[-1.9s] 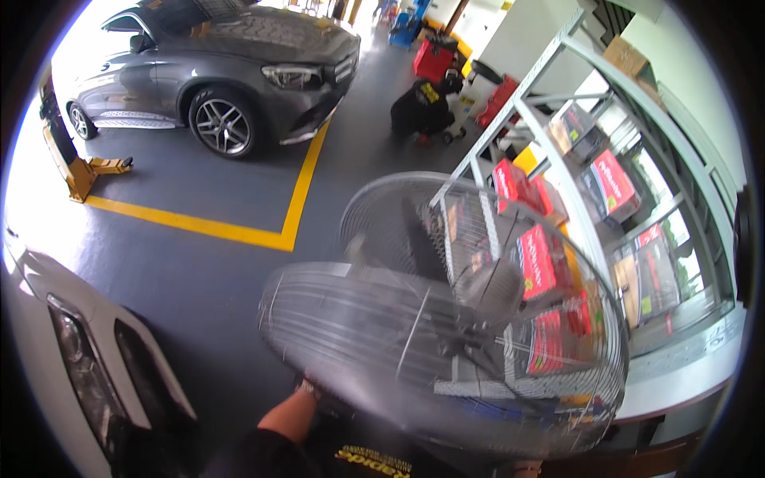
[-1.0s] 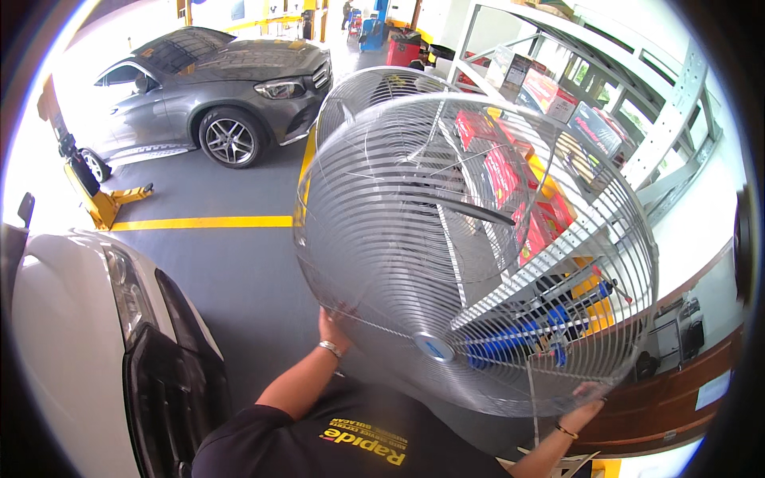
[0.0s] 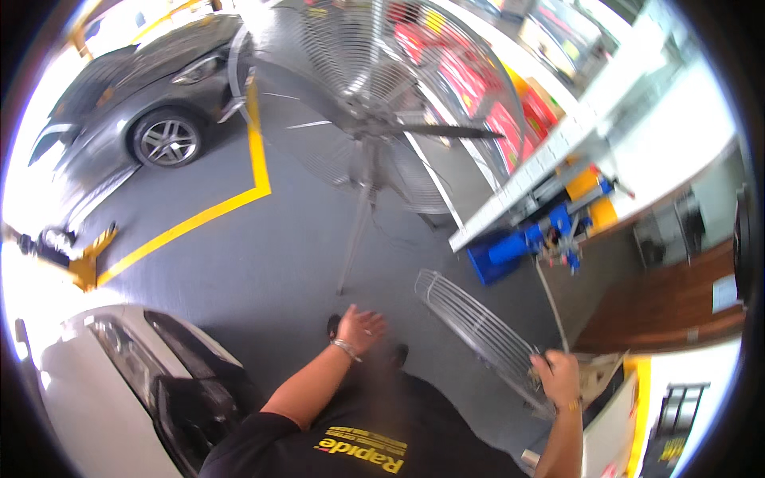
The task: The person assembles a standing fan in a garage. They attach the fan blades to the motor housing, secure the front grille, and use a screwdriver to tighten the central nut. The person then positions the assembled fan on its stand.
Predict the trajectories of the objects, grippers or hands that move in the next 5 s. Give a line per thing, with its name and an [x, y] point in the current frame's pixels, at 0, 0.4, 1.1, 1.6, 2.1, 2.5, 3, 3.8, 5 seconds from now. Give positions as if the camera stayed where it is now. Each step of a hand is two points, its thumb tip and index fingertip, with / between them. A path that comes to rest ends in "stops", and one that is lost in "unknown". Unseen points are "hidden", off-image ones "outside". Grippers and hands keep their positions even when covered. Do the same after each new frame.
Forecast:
round wire front fan grille: [484, 338] [480, 335] [512, 299] [524, 298] [540, 374] [570, 472] outside [613, 457] [606, 455]
blue and black screwdriver: hidden [525, 385] [510, 358] [515, 348] [536, 425] outside outside outside hidden
left hand: [352, 305]/[373, 311] [282, 325]/[282, 331] [363, 315]/[356, 315] [330, 310]/[323, 312] [442, 308]/[419, 323] [480, 398]/[473, 394] [565, 453]/[571, 431] [563, 428]/[569, 408] [400, 473]/[391, 468]
right hand: [531, 359]/[551, 368] [485, 370]/[500, 369] [479, 341]/[483, 342] [484, 333]/[489, 329] [490, 406]/[499, 397] outside outside outside [555, 462]/[565, 457]

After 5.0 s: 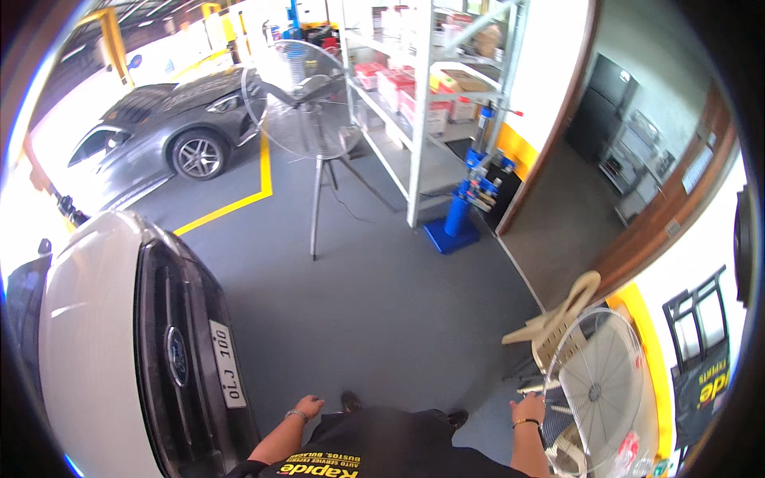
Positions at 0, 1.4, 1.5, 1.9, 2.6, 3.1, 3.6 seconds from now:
blue and black screwdriver: hidden [354, 93] [374, 68] [393, 53] [396, 46] stops
chrome ratchet wrench: hidden [408, 49] [408, 49] [408, 49] [423, 54] stops
left hand: [324, 400]/[319, 399] [306, 141]/[300, 138] [300, 129]/[289, 125] [294, 117]/[285, 118] [297, 128]/[294, 119] [292, 133]/[289, 126] [293, 124]/[289, 122]
right hand: [513, 403]/[529, 398] [347, 118]/[351, 114] [374, 91]/[381, 90] [402, 63]/[409, 59] [423, 55]/[433, 58] [420, 59]/[431, 59] [425, 55]/[436, 63]

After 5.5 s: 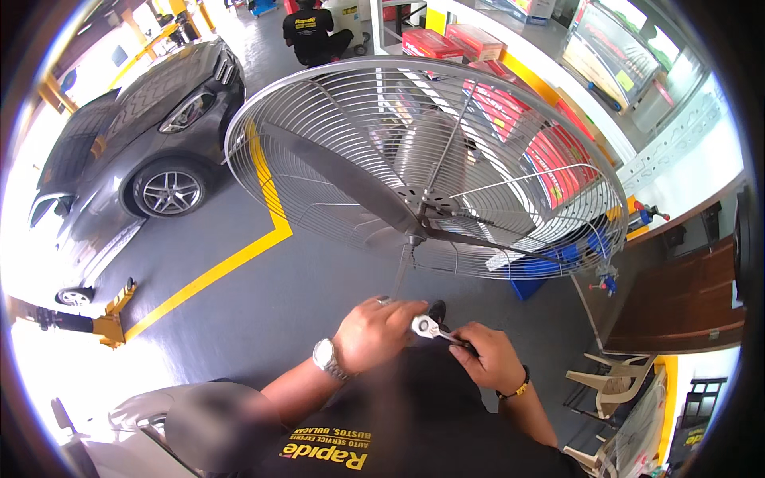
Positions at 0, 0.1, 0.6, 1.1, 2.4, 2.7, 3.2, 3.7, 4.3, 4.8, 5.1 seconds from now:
black three-blade fan propeller: [416, 232] [416, 232] [416, 232] [417, 230] [424, 224] [427, 222] [428, 229] [428, 224] [442, 218] [448, 215] [434, 219]
chrome ratchet wrench: [445, 335] [434, 325] [451, 275] [437, 251] [459, 270] [446, 270] [444, 271] [449, 266] [455, 262] [459, 259] [462, 258]
left hand: [412, 332]/[424, 308] [408, 315]/[420, 292] [410, 279]/[397, 250] [414, 256]/[401, 216] [431, 257]/[439, 226] [423, 254]/[425, 228] [436, 248]/[433, 235] [439, 246]/[439, 234] [453, 250]/[457, 235] [453, 239]/[455, 229] [444, 242]/[445, 228]
right hand: [454, 350]/[457, 338] [437, 340]/[437, 341] [446, 281]/[441, 254] [437, 250]/[448, 222] [462, 260]/[469, 237] [441, 265]/[463, 245] [431, 282]/[461, 257] [445, 284]/[466, 253] [474, 274]/[480, 258] [461, 243]/[460, 236] [461, 251]/[462, 242]

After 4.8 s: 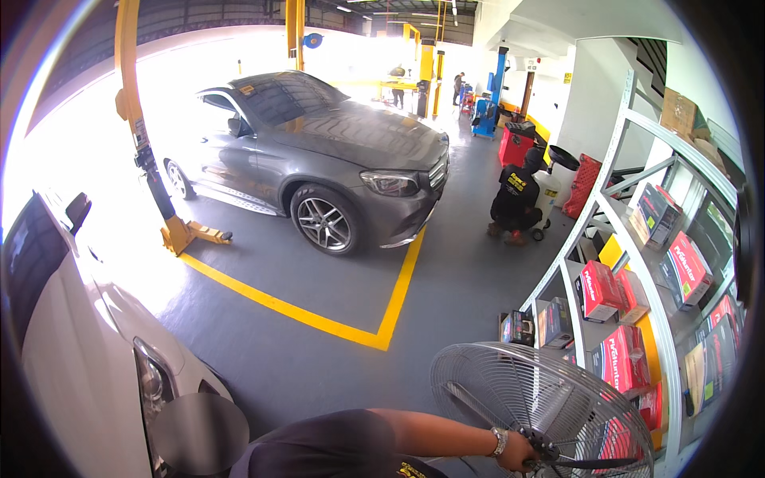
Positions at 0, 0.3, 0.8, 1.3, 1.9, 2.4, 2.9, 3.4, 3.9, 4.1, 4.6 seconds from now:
black three-blade fan propeller: [538, 452] [531, 451] [521, 453] [507, 444] [503, 443] [502, 441] [509, 450] [520, 452] [517, 452] [513, 453] [494, 477]
chrome ratchet wrench: outside outside outside hidden [681, 426] [686, 404] [688, 411] stops
left hand: [527, 469]/[532, 461] [524, 470]/[529, 459] [511, 463]/[517, 455] [506, 459]/[514, 452] [504, 455]/[509, 446] [503, 455]/[510, 443] [513, 459]/[519, 449] [506, 468]/[524, 447] [504, 473]/[526, 453] [500, 474]/[522, 453] outside/[504, 471]

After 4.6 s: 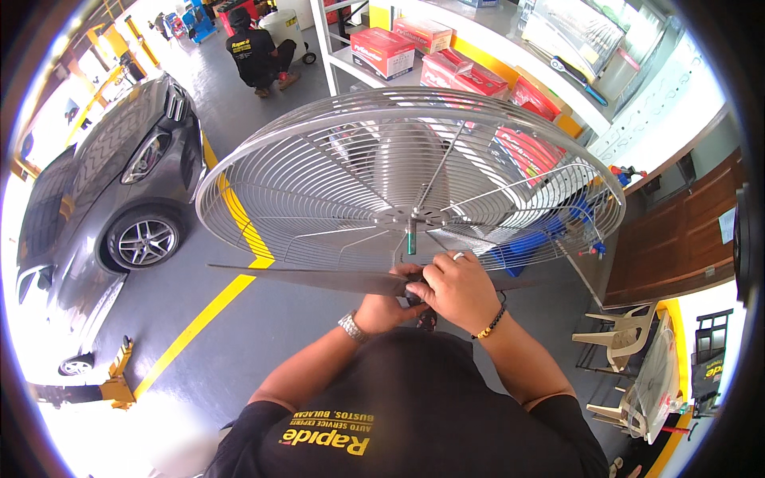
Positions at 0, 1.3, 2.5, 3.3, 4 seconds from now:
black three-blade fan propeller: [412, 284] [545, 361] [643, 406] [647, 388] hidden
left hand: [426, 310]/[419, 269] [538, 378]/[546, 355] [601, 305]/[592, 299] [576, 383]/[568, 380] [500, 449]/[490, 447]
right hand: [423, 286]/[432, 277] [541, 393]/[566, 375] [637, 414]/[640, 417] [644, 389]/[650, 388] [578, 411]/[573, 405]

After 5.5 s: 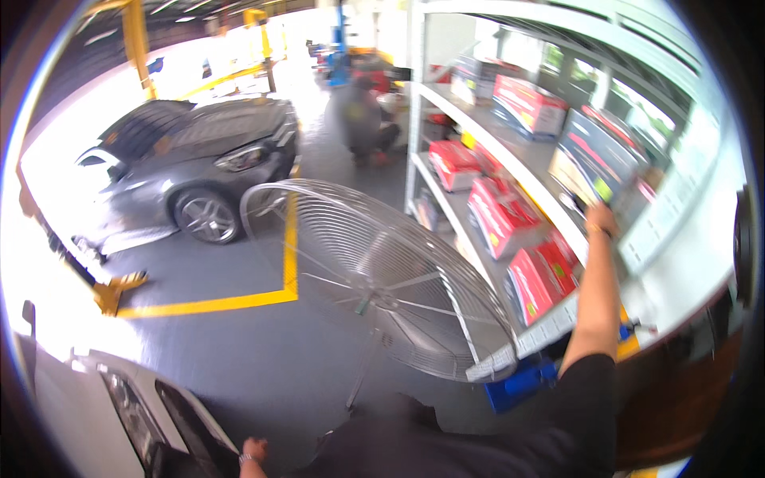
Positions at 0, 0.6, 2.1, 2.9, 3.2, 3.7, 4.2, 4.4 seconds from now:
blue and black screwdriver: [578, 204] [584, 212] [549, 386] [363, 365] [368, 357] [368, 353] stops
left hand: [269, 439]/[263, 440] [334, 409]/[329, 407] [366, 302]/[380, 313] [367, 309]/[378, 311] [372, 319]/[384, 320] [382, 322]/[393, 318] [381, 326]/[388, 330] [378, 344]/[372, 348]
right hand: [595, 208]/[601, 209] [593, 218]/[602, 218] [515, 410]/[536, 374] [354, 374]/[355, 375] [363, 356]/[355, 359] [367, 353]/[357, 356] [371, 349]/[354, 351] [375, 344]/[351, 351]

